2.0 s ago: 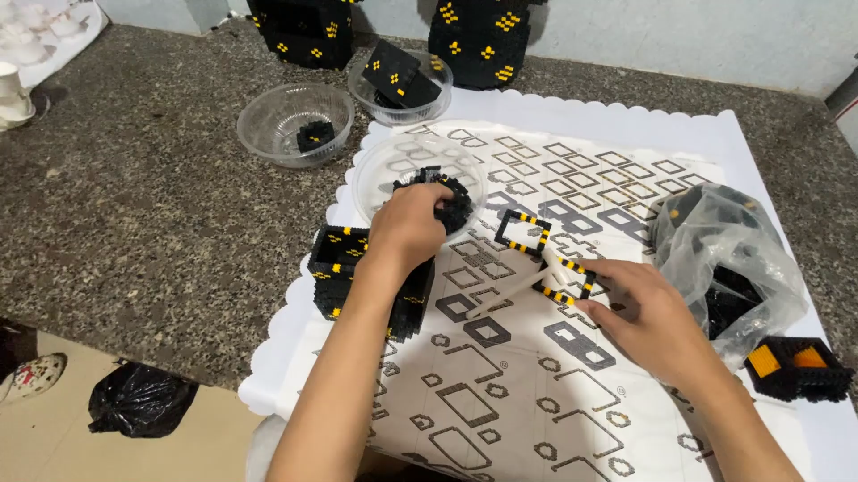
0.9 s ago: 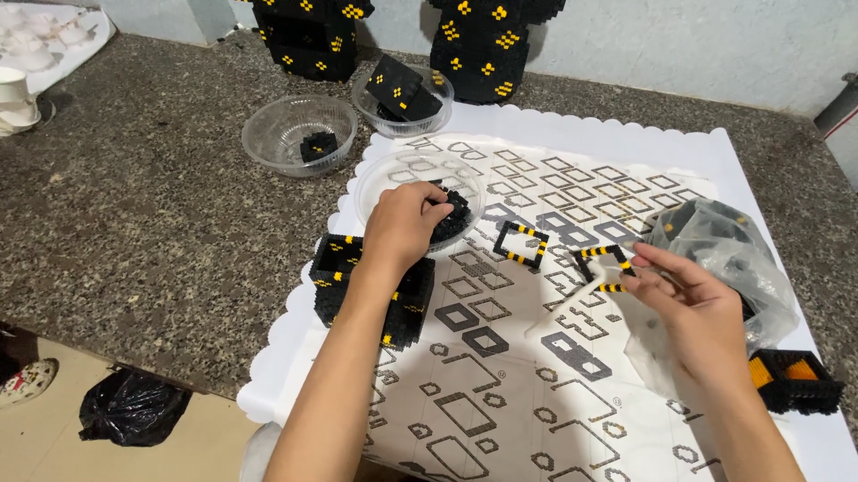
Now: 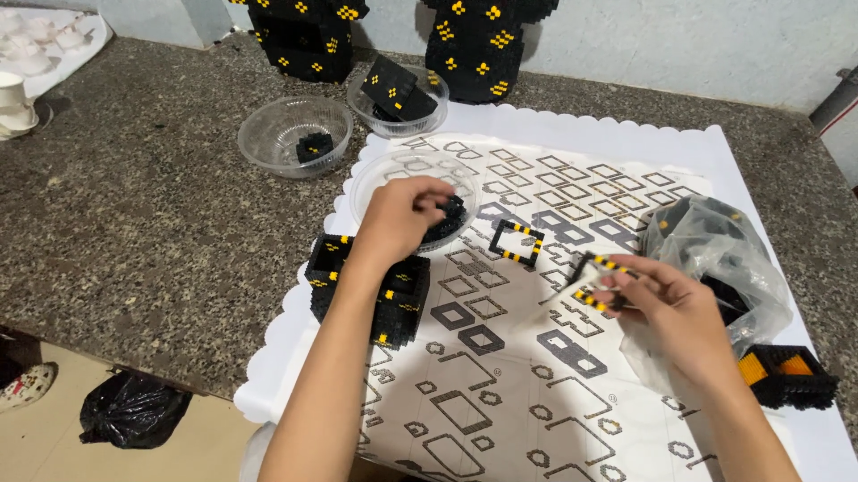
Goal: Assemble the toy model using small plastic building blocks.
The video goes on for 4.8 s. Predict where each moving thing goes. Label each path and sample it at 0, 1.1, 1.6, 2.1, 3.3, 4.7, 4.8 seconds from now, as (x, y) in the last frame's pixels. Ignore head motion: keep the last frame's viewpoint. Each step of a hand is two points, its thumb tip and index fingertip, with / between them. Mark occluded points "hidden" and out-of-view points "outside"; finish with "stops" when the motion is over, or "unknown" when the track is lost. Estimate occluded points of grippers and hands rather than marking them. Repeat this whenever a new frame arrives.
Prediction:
small white plastic mallet: (566, 292) (569, 291) (558, 309) (555, 313) (548, 322) (520, 344) (520, 344)
left hand: (438, 214)/(453, 194) (415, 199)/(446, 193) (432, 224)/(451, 203) (437, 230)/(458, 212) (436, 214)/(452, 214) stops
right hand: (619, 281)/(607, 261) (618, 270)/(617, 264) (613, 274)/(605, 258) (601, 277)/(587, 265) (598, 277)/(584, 275) (616, 260)/(599, 255) (615, 260)/(600, 259)

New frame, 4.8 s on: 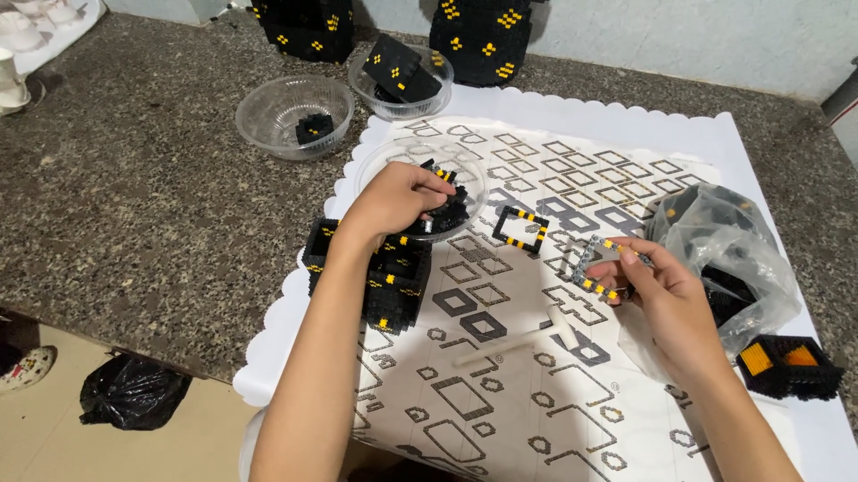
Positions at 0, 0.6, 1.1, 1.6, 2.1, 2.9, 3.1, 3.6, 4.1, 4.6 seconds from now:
black and yellow block frame with two striped sides: (611, 269) (611, 268) (605, 268) (581, 289) (586, 288) (584, 284) (585, 287) (588, 287) (604, 281) (620, 290)
small black building brick: hidden hidden hidden (506, 212) (584, 271) (585, 268) (586, 267) (586, 265) (569, 265) (555, 266)
left hand: (442, 196)/(454, 194) (439, 191)/(453, 186) (413, 209)/(449, 210) (537, 221)/(522, 209) (595, 285)/(605, 261) (520, 223)/(531, 203) (584, 286)/(592, 263) (580, 267)/(583, 256) (561, 247)/(575, 246) (547, 263)/(559, 261)
right hand: (624, 252)/(607, 250) (626, 250)/(609, 246) (626, 256)/(610, 248) (591, 264)/(592, 242) (594, 283)/(596, 244) (603, 270)/(593, 259) (598, 276)/(594, 267) (603, 266)/(596, 259) (582, 299)/(602, 250) (608, 286)/(627, 260)

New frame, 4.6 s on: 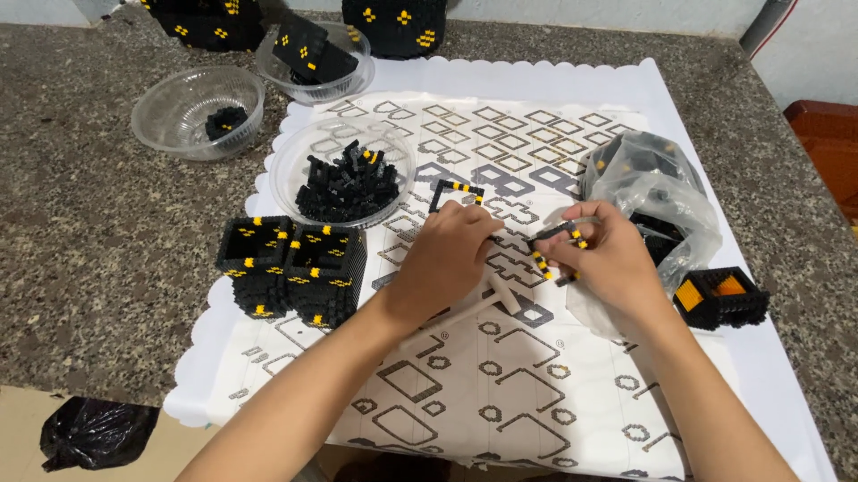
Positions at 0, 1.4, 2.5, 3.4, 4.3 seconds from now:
black and yellow block frame with two striped sides: (559, 253) (546, 241) (552, 242) (546, 241) (543, 243)
small black building brick: (495, 238) (513, 234) (526, 225) (520, 227) (518, 227)
left hand: (487, 237)/(498, 233) (513, 243)/(514, 227) (515, 238)/(523, 215) (512, 232)/(515, 218) (516, 233)/(516, 218)
right hand: (547, 251)/(563, 222) (540, 222)/(532, 222) (542, 219)/(534, 213) stops

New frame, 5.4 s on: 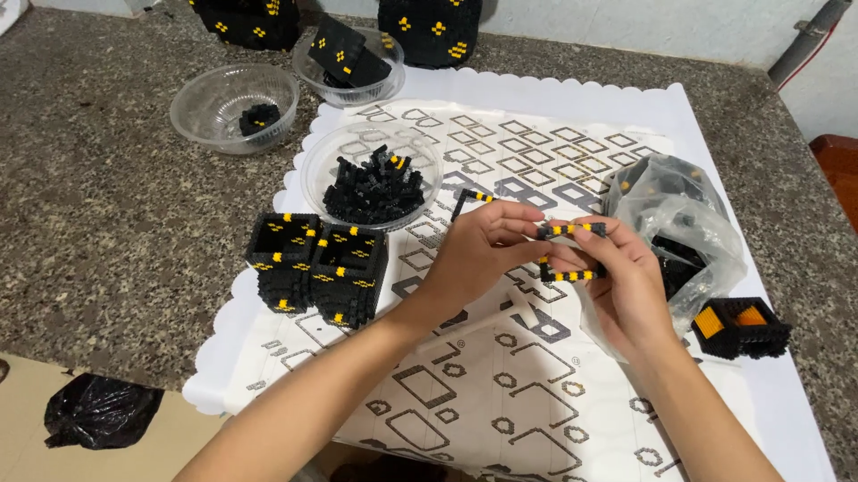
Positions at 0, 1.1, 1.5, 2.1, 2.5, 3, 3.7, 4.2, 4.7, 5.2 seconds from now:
black and yellow block frame with two striped sides: (572, 252) (567, 258) (566, 256) (567, 256) (568, 255) (568, 255) (570, 269) (565, 272) (546, 276) (546, 278)
small white plastic mallet: (487, 321) (487, 321) (487, 321) (487, 321) (487, 321) (487, 321) (487, 321) (491, 299) (516, 242) (516, 249)
left hand: (548, 251)/(541, 218) (553, 254)/(547, 217) (552, 252)/(541, 218) (554, 253)/(549, 224) (551, 253)/(551, 225) (550, 251)/(549, 225) (527, 282)/(527, 262) (501, 281)/(506, 270) (513, 241)/(507, 256) (515, 240)/(505, 259)
right hand: (580, 233)/(575, 227) (570, 232)/(572, 225) (568, 231)/(569, 225) (571, 230)/(571, 223) (572, 232)/(573, 224) (570, 230)/(572, 224) (560, 250)/(568, 240) (554, 295)/(554, 241) (542, 298)/(540, 241) (541, 303)/(545, 241)

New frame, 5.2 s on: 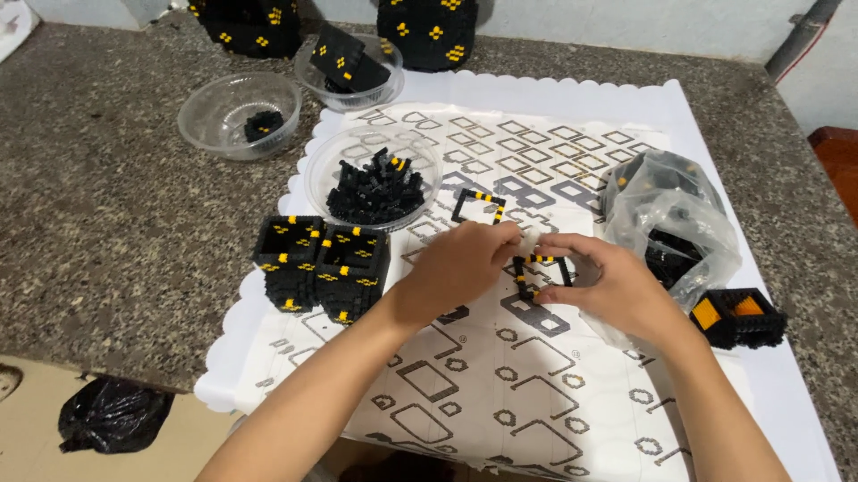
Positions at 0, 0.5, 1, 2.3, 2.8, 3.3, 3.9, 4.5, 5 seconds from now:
black and yellow block frame with two striped sides: (543, 277) (543, 279) (546, 275) (539, 271) (536, 272) (540, 272) (567, 236) (569, 239) (574, 250)
black and yellow block frame with three striped sides: (479, 209) (479, 209) (479, 209) (479, 209) (479, 209) (479, 209) (479, 209) (485, 208) (490, 224)
small white plastic mallet: (512, 249) (517, 246) (511, 250) (514, 252) (521, 242) (512, 237) (504, 265) (494, 269) (494, 269)
left hand: (511, 241)/(502, 259) (524, 243)/(506, 260) (517, 247)/(516, 258) (522, 247)/(490, 276) (534, 240)/(537, 254) (517, 236)/(516, 232) (525, 257)/(518, 238) (480, 232)/(478, 210) (483, 236)/(484, 229)
right hand: (538, 301)/(541, 241) (541, 300)/(538, 244) (546, 304)/(542, 241) (550, 298)/(536, 242) (549, 298)/(542, 246) (548, 302)/(542, 241) (563, 275)/(579, 208) (555, 263)/(578, 212) (549, 269)/(587, 214)

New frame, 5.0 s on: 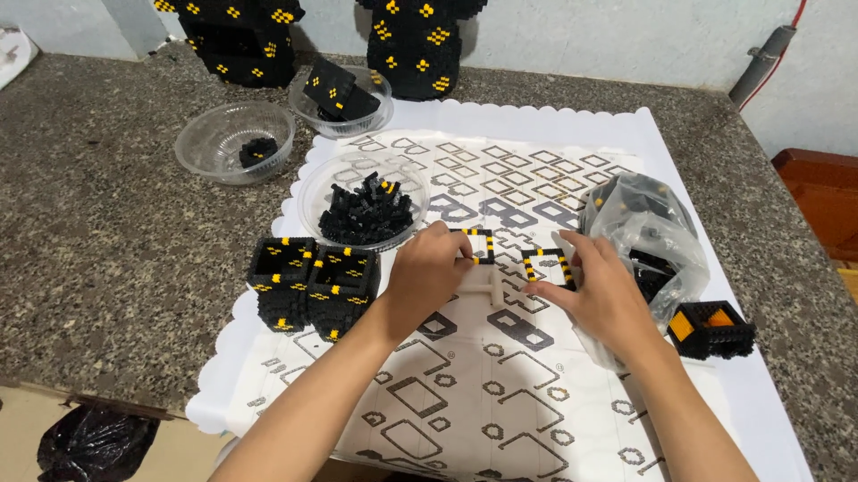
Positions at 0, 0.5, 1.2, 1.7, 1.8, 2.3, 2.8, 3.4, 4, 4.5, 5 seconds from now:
black and yellow block frame with two striped sides: (550, 270) (553, 274) (563, 273) (547, 256) (547, 253) (537, 252) (510, 246) (507, 254) stops
black and yellow block frame with three striped sides: (471, 246) (477, 252) (480, 252) (481, 250) (486, 249) (499, 258) (505, 258) stops
left hand: (465, 258)/(466, 252) (478, 274)/(465, 216) (464, 262)/(473, 224) (458, 256)/(471, 223) (457, 257)/(468, 220) (488, 268)/(491, 237) (510, 272)/(495, 217) (496, 267)/(497, 226) (499, 274)/(497, 244) stops
right hand: (526, 288)/(561, 236) (528, 293)/(545, 245) (562, 260)/(562, 258) (573, 258)/(562, 245) (574, 256)/(564, 243) (561, 258)/(554, 249) (542, 248)/(535, 238) (537, 291)/(537, 249) (535, 287)/(536, 253) (533, 290)/(532, 257) (535, 289)/(529, 254)

